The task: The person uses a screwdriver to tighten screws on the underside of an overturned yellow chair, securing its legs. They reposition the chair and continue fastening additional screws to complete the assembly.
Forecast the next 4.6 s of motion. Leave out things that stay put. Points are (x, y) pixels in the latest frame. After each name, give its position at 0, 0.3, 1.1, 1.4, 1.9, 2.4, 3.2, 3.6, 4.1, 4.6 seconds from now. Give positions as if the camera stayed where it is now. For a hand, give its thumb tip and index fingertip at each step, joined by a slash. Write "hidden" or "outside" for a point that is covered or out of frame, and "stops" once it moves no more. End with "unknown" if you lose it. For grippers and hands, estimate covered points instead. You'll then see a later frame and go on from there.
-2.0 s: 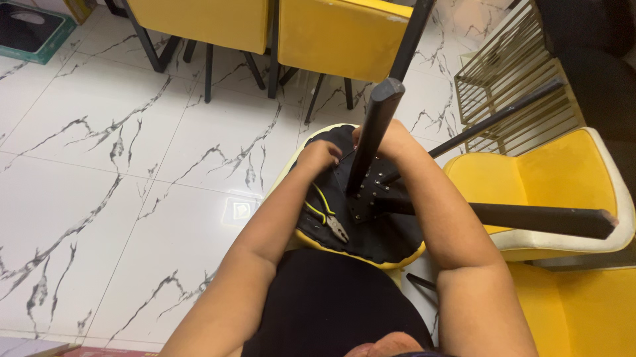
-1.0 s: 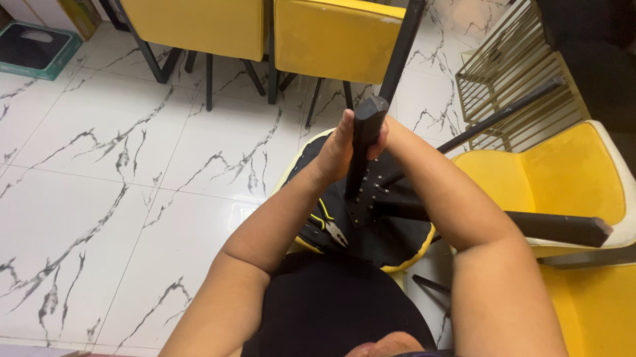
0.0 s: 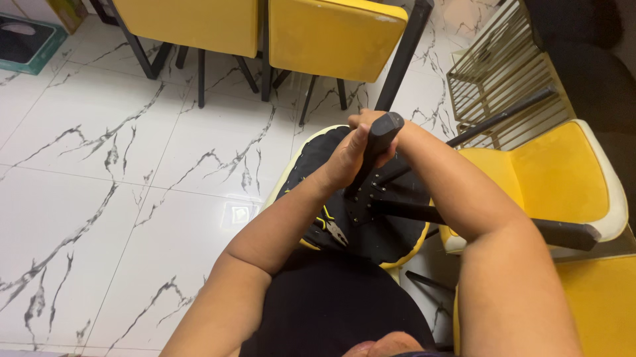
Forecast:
yellow chair with black legs: (358, 200) (363, 202) (371, 229) (372, 227) (381, 229) (394, 226) stops
left hand: (359, 126)/(390, 152) (361, 127)/(392, 153) (355, 125)/(386, 154) (357, 103)/(387, 135) stops
right hand: (362, 143)/(369, 148) (361, 145)/(368, 151) (352, 129)/(365, 138) (356, 131)/(360, 133) (354, 139)/(348, 133) (349, 143)/(339, 134) (347, 141)/(339, 134) (350, 140)/(343, 135) (358, 140)/(353, 137) (349, 130)/(360, 131)

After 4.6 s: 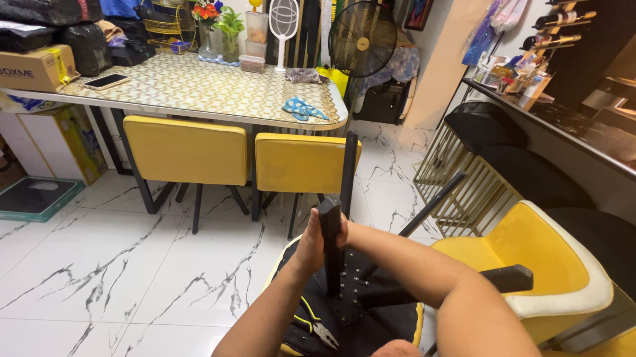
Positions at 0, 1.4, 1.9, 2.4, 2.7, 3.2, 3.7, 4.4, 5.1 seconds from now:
right hand: (321, 232)/(331, 231) (320, 236)/(320, 238) (324, 243)/(322, 244) (331, 240)/(326, 241) (327, 247)/(323, 249) (321, 238)/(328, 246) (337, 232)/(338, 236) (328, 246)/(321, 243) (326, 244)/(327, 247)

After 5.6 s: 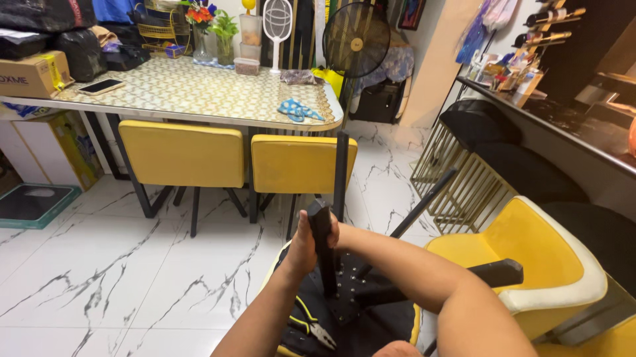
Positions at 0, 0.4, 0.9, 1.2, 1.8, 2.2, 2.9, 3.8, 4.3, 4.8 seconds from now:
left hand: (297, 212)/(331, 233) (298, 212)/(332, 233) (300, 212)/(331, 234) (298, 212)/(332, 233) (298, 211)/(331, 232) (301, 213)/(333, 235) (300, 209)/(335, 229) (323, 253)/(323, 244) (322, 247)/(321, 241) (322, 247)/(321, 236)
right hand: (315, 246)/(315, 247) (334, 249)/(333, 250) (317, 244)/(314, 244) (328, 245)/(325, 246) (326, 243)/(321, 242) (316, 246)/(310, 246) (311, 242)/(310, 243) (317, 247)/(320, 242) (309, 239)/(315, 238) (320, 238)/(327, 234)

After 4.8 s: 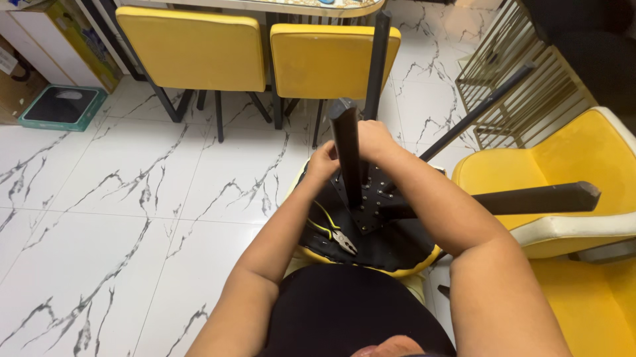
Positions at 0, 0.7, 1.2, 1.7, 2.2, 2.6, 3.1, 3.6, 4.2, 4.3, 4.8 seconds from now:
left hand: (347, 159)/(347, 147) (344, 157)/(343, 150) (341, 163)/(342, 154) (339, 164)/(342, 155) (340, 161)/(340, 152) (339, 167)/(345, 157) (334, 169)/(337, 161) stops
right hand: (347, 149)/(355, 145) (343, 137)/(343, 132) (387, 219)/(376, 193) (401, 133)/(395, 115) (341, 146)/(342, 138) (350, 154)/(339, 144) (346, 156)/(337, 143) (338, 148)/(338, 136) (336, 146)/(336, 134) (342, 148)/(333, 136) (341, 150)/(343, 138)

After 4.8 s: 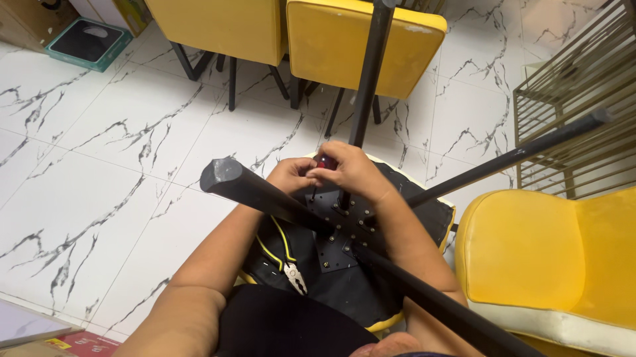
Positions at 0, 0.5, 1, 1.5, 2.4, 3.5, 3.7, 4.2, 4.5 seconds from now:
yellow and black pliers: (288, 266) (288, 266) (288, 266) (288, 266) (288, 266) (293, 258) (300, 258) (322, 252) (369, 256)
left hand: (316, 182)/(320, 175) (323, 181)/(324, 170) (332, 190)/(334, 182) (334, 164)/(335, 161) (336, 175)/(330, 177) (279, 263)/(294, 230) (289, 265)/(295, 239) (318, 270)/(317, 241) (377, 277)/(373, 263)
right hand: (313, 175)/(321, 160) (306, 176)/(306, 157) (300, 165)/(313, 173) (292, 140)/(304, 153) (305, 153)/(315, 162) (483, 261)/(478, 272) (398, 285)/(401, 288) (349, 306)/(356, 275) (353, 286)/(366, 252)

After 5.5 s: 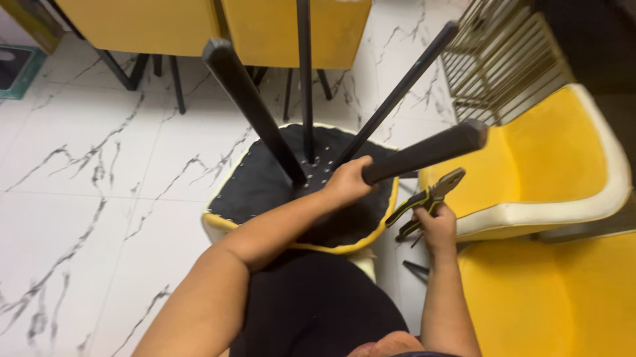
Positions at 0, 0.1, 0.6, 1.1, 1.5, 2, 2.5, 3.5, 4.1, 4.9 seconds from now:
yellow chair with black legs: (310, 188) (306, 189) (297, 191) (289, 189) (302, 187) (306, 188) (300, 187) (249, 173) (159, 208) (123, 151)
yellow and black pliers: (429, 198) (431, 205) (436, 192) (439, 187) (471, 262) (501, 291) hidden hidden hidden hidden
red-handled screwdriver: (418, 238) (409, 235) (405, 236) (411, 228) (463, 300) (490, 334) (510, 323) hidden hidden hidden
left hand: (375, 189)/(370, 175) (367, 185)/(362, 169) (341, 180)/(345, 159) (335, 185)/(332, 171) (349, 182)/(342, 177) (352, 185)/(347, 178) (351, 182)/(343, 171) (172, 154)/(168, 157) (111, 242)/(130, 240) (132, 188)/(146, 174)
right hand: (418, 211)/(420, 211) (420, 211)/(422, 211) (427, 204)/(425, 190) (433, 195)/(438, 189) (470, 269)/(472, 257) (510, 291)/(505, 295) (498, 253)/(505, 249) (338, 143)/(343, 131) (195, 148)/(190, 128) (45, 157)/(45, 153)

